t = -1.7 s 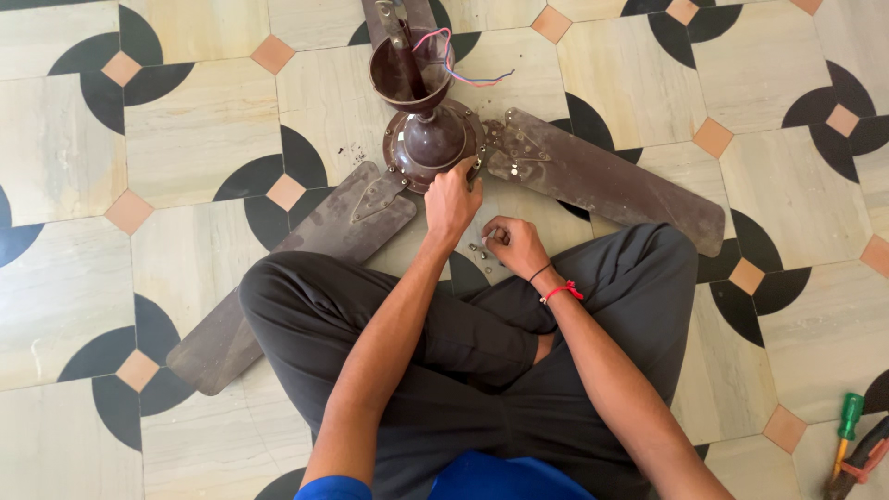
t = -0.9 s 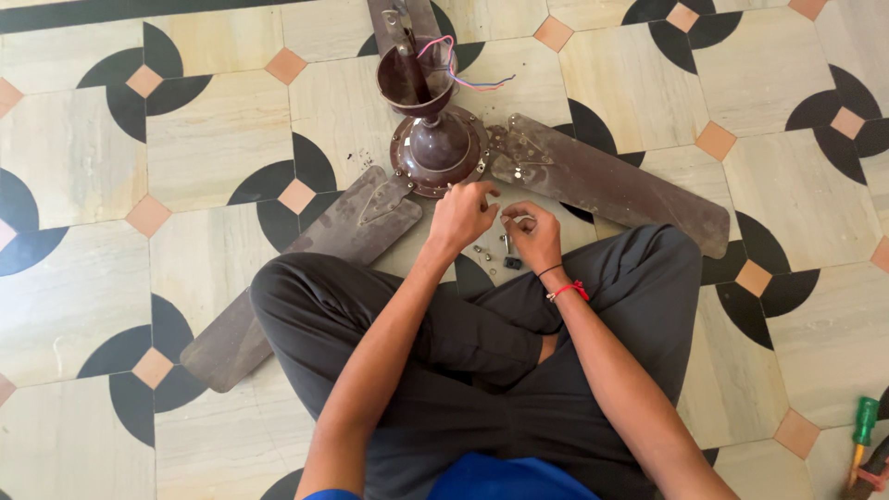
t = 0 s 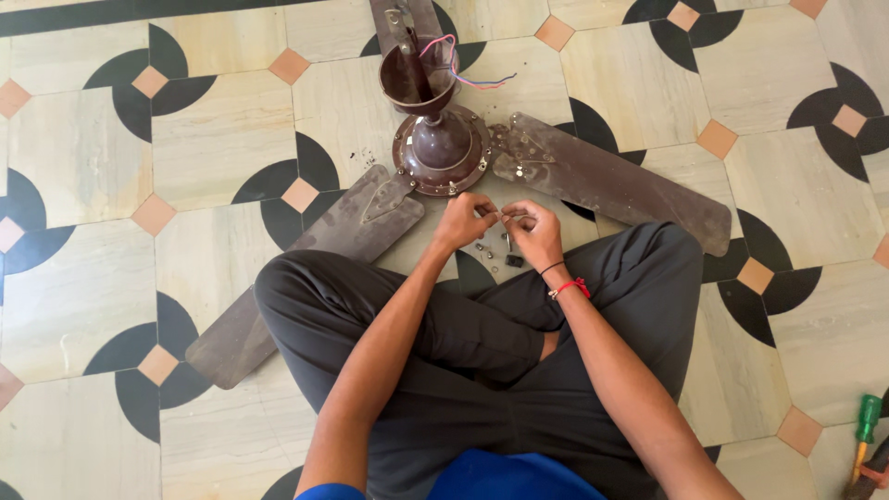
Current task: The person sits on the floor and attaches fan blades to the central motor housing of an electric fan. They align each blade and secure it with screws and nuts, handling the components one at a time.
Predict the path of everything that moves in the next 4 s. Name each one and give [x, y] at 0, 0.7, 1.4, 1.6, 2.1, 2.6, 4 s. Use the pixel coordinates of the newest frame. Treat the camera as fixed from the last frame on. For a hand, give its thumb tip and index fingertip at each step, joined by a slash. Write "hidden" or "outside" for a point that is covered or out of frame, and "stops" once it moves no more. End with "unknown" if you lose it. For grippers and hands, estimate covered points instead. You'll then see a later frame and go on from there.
left hand: [498, 215]/[495, 213] [494, 215]/[490, 215] [479, 214]/[476, 213] [480, 214]/[478, 213] [481, 213]/[479, 213] [481, 215]/[480, 214] [471, 181]/[466, 183]
right hand: [505, 219]/[504, 214] [498, 223]/[498, 214] [497, 160]/[496, 149] [492, 154]/[490, 145] [492, 153]/[485, 142] [487, 155]/[485, 145] [530, 197]/[559, 129]

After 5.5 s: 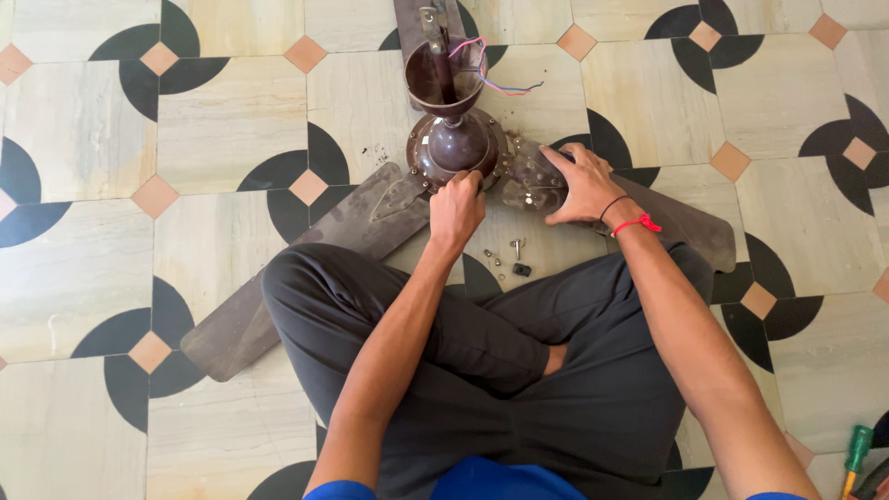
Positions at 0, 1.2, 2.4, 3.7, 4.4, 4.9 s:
brown fan blade: [622, 206] [648, 190] [643, 208] [628, 234] stops
left hand: [481, 193]/[476, 188] [480, 192]/[483, 165] [481, 192]/[489, 161] [474, 201]/[487, 156] [478, 200]/[490, 171] [480, 200]/[491, 174]
right hand: [549, 222]/[543, 147] [557, 210]/[546, 128] [550, 230]/[538, 151] [537, 240]/[535, 167] stops

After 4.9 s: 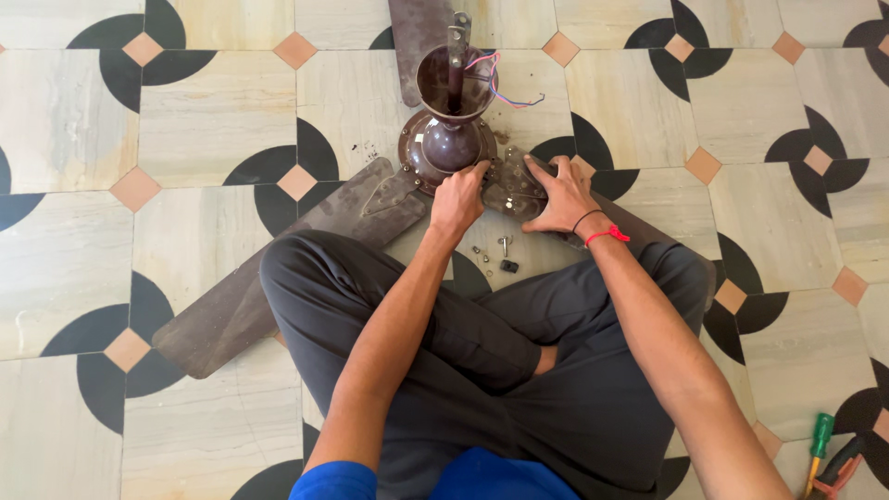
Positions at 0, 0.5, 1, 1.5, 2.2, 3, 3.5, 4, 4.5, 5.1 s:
small metal screw: [476, 250] [476, 250] [476, 250] [476, 250] [476, 250] [476, 250] [478, 249] [497, 239] [511, 164] hidden
right hand: [527, 230]/[525, 159] [528, 231]/[527, 161] [527, 232]/[525, 161] [529, 231]/[524, 159] [527, 228]/[524, 156] [506, 243]/[508, 227] [490, 265]/[492, 255] [498, 247]/[501, 237] [515, 170]/[516, 164] [501, 161]/[498, 152]

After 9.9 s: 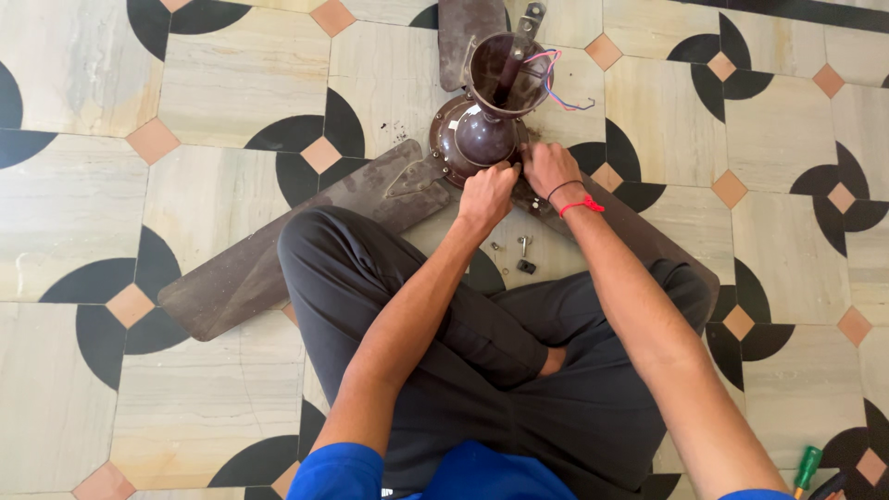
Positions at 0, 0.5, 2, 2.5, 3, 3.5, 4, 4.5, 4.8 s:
right hand: [522, 147]/[532, 157] [527, 156]/[530, 146] [524, 163]/[528, 162] stops

